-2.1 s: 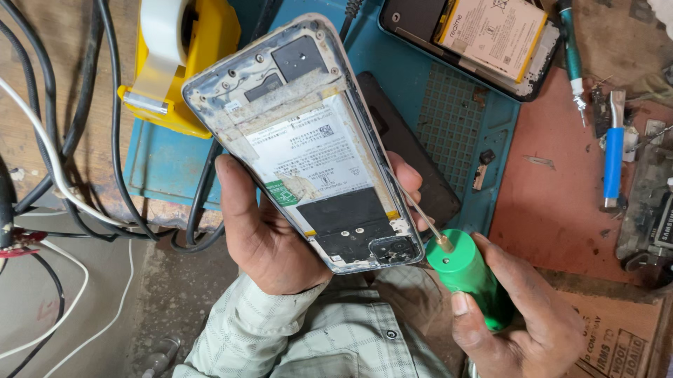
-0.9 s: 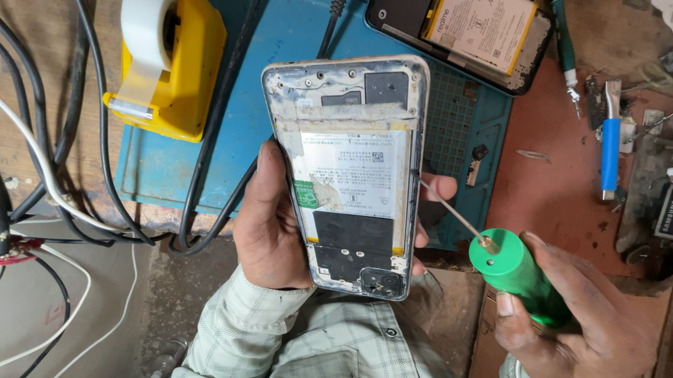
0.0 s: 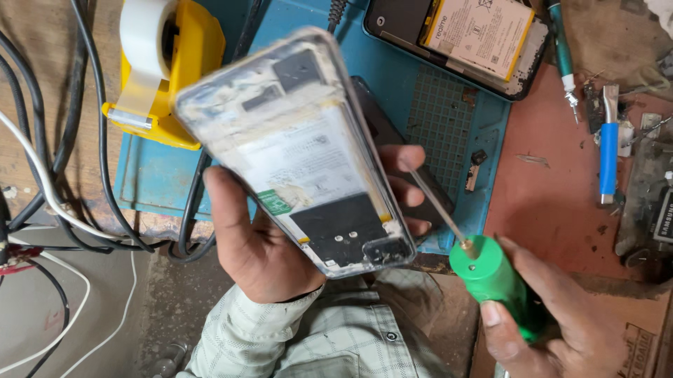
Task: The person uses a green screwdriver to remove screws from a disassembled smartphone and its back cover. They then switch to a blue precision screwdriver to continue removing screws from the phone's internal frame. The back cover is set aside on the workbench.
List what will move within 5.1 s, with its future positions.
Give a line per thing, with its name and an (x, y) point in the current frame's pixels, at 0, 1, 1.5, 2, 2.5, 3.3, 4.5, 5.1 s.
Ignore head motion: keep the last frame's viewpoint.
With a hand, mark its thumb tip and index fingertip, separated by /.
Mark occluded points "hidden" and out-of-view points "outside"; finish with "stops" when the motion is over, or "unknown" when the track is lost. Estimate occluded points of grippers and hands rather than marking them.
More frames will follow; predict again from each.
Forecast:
opened smartphone with white battery and green sticker: (305, 166) (241, 170) (259, 186) (278, 199) (269, 184) (256, 193) (284, 206) (291, 206)
green electric screwdriver: (494, 281) (474, 306) (469, 314) (448, 314) (441, 311) (414, 314) (413, 310) (419, 306)
left hand: (197, 171)/(354, 107) (135, 240)/(289, 134) (141, 257)/(321, 160) (165, 270)/(329, 167) (175, 231)/(305, 143) (287, 222)/(330, 170) (311, 236)/(362, 189) (319, 237)/(364, 194)
right hand: (490, 304)/(508, 250) (478, 318)/(491, 269) (475, 325)/(487, 274) (455, 333)/(471, 278) (446, 330)/(459, 274) (424, 334)/(435, 276) (423, 332)/(438, 262) (426, 326)/(443, 257)

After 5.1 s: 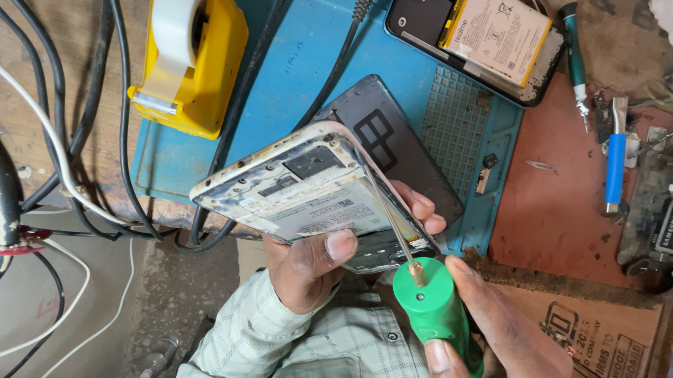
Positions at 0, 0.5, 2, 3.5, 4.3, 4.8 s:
opened smartphone with white battery and green sticker: (321, 202) (316, 193) (349, 212) (342, 202) (318, 180) (325, 180)
green electric screwdriver: (431, 307) (434, 306) (478, 283) (467, 296) (465, 319) (468, 313)
left hand: (349, 233)/(390, 193) (339, 228)/(384, 181) (353, 242)/(403, 170) (346, 228)/(366, 168) (322, 212)/(373, 163) (325, 212)/(376, 162)
right hand: (438, 326)/(457, 260) (440, 327)/(459, 264) (471, 304)/(508, 239) (469, 310)/(495, 255) (462, 330)/(481, 278) (468, 324)/(489, 271)

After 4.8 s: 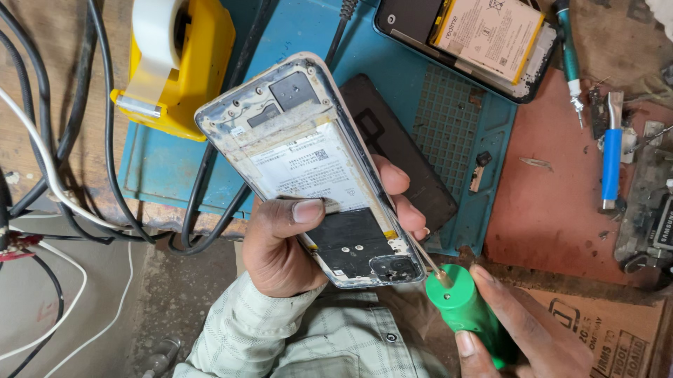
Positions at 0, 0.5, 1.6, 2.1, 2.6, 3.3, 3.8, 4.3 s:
opened smartphone with white battery and green sticker: (313, 176) (316, 175) (334, 236) (313, 236) (311, 237) (312, 241) (312, 239) (309, 244)
green electric screwdriver: (466, 310) (462, 304) (522, 282) (540, 276) (539, 277) (522, 275) (529, 272) (531, 282)
left hand: (312, 209)/(366, 158) (315, 206)/(367, 158) (258, 216)/(381, 112) (248, 199)/(392, 135) (247, 199)/(392, 147) (249, 201)/(401, 153) (252, 201)/(398, 155) (248, 208)/(398, 165)
right hand: (466, 321)/(487, 267) (464, 318)/(483, 261) (511, 296)/(541, 246) (523, 301)/(553, 243) (521, 300)/(551, 243) (508, 294)/(536, 238) (514, 299)/(547, 243) (517, 305)/(548, 248)

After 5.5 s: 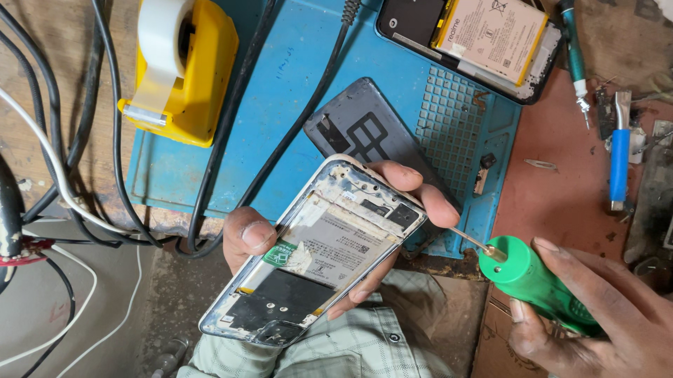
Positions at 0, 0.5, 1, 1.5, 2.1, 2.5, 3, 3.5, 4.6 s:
green electric screwdriver: (531, 281) (531, 281) (526, 282) (522, 278) (513, 272) (511, 269) (505, 265) (506, 272) (531, 288)
left hand: (252, 226)/(407, 174) (254, 227)/(400, 175) (253, 228)/(407, 170) (259, 225)/(411, 181) (260, 227)/(419, 183) (259, 231)/(425, 179) (262, 234)/(426, 180) (261, 227)/(419, 188) (254, 226)/(408, 181)
right hand: (517, 301)/(547, 249) (517, 303)/(546, 249) (512, 305)/(543, 251) (511, 303)/(537, 246) (501, 292)/(533, 233) (498, 294)/(531, 233) (495, 288)/(527, 228) (497, 295)/(525, 230) (519, 307)/(546, 253)

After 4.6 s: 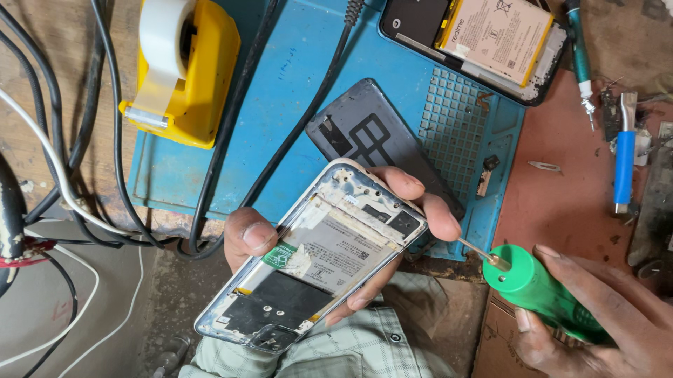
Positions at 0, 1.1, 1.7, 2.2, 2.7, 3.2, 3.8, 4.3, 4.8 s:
opened smartphone with white battery and green sticker: (312, 259) (324, 275) (333, 284) (321, 284) (321, 285) (323, 284) (325, 279) (326, 279) (327, 285)
green electric screwdriver: (534, 291) (532, 293) (524, 288) (507, 284) (504, 290) (505, 292) (521, 315) (506, 308) (505, 307)
left hand: (254, 229)/(410, 183) (278, 235)/(435, 187) (304, 249)/(443, 205) (299, 229)/(446, 173) (287, 227)/(430, 174) (278, 221)/(426, 166) (280, 222)/(421, 143) (288, 215)/(411, 139) (294, 221)/(415, 149)
right hand: (522, 310)/(551, 256) (519, 315)/(548, 258) (516, 312)/(545, 254) (510, 313)/(525, 249) (496, 299)/(524, 251) (492, 310)/(517, 255) (515, 336)/(531, 278) (501, 321)/(516, 272) (500, 320)/(513, 271)

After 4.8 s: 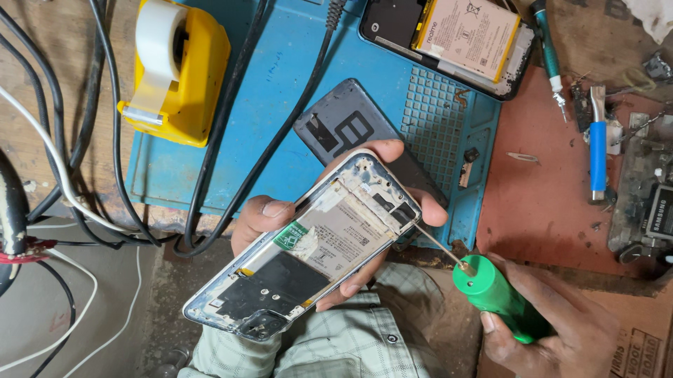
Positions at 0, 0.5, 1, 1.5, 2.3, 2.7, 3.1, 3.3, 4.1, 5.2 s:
opened smartphone with white battery and green sticker: (304, 248) (303, 248) (334, 297) (373, 185) (383, 176) (383, 176) (383, 176) (383, 176) (377, 177) (348, 133)
green electric screwdriver: (494, 294) (497, 295) (516, 258) (486, 282) (428, 304) (362, 342) (350, 348) (426, 333) (458, 213) (582, 296)
gray phone back cover: (363, 136) (363, 136) (363, 136) (363, 136) (363, 136) (363, 136) (363, 136) (363, 136) (363, 136) (467, 243)
left hand: (278, 203)/(390, 139) (279, 200)/(399, 137) (377, 228)/(446, 197) (362, 209)/(382, 153) (385, 240)/(384, 192) (312, 297)/(337, 309) (262, 347)/(290, 353) (275, 367)/(277, 353) (405, 256)/(384, 161) (337, 216)/(322, 143)
right hand: (491, 308)/(499, 258) (495, 314)/(503, 265) (452, 284)/(484, 242) (429, 280)/(463, 252) (396, 325)/(407, 281) (346, 359)/(356, 307) (346, 357)/(344, 323) (395, 347)/(403, 313) (422, 219)/(473, 198) (504, 290)/(545, 261)

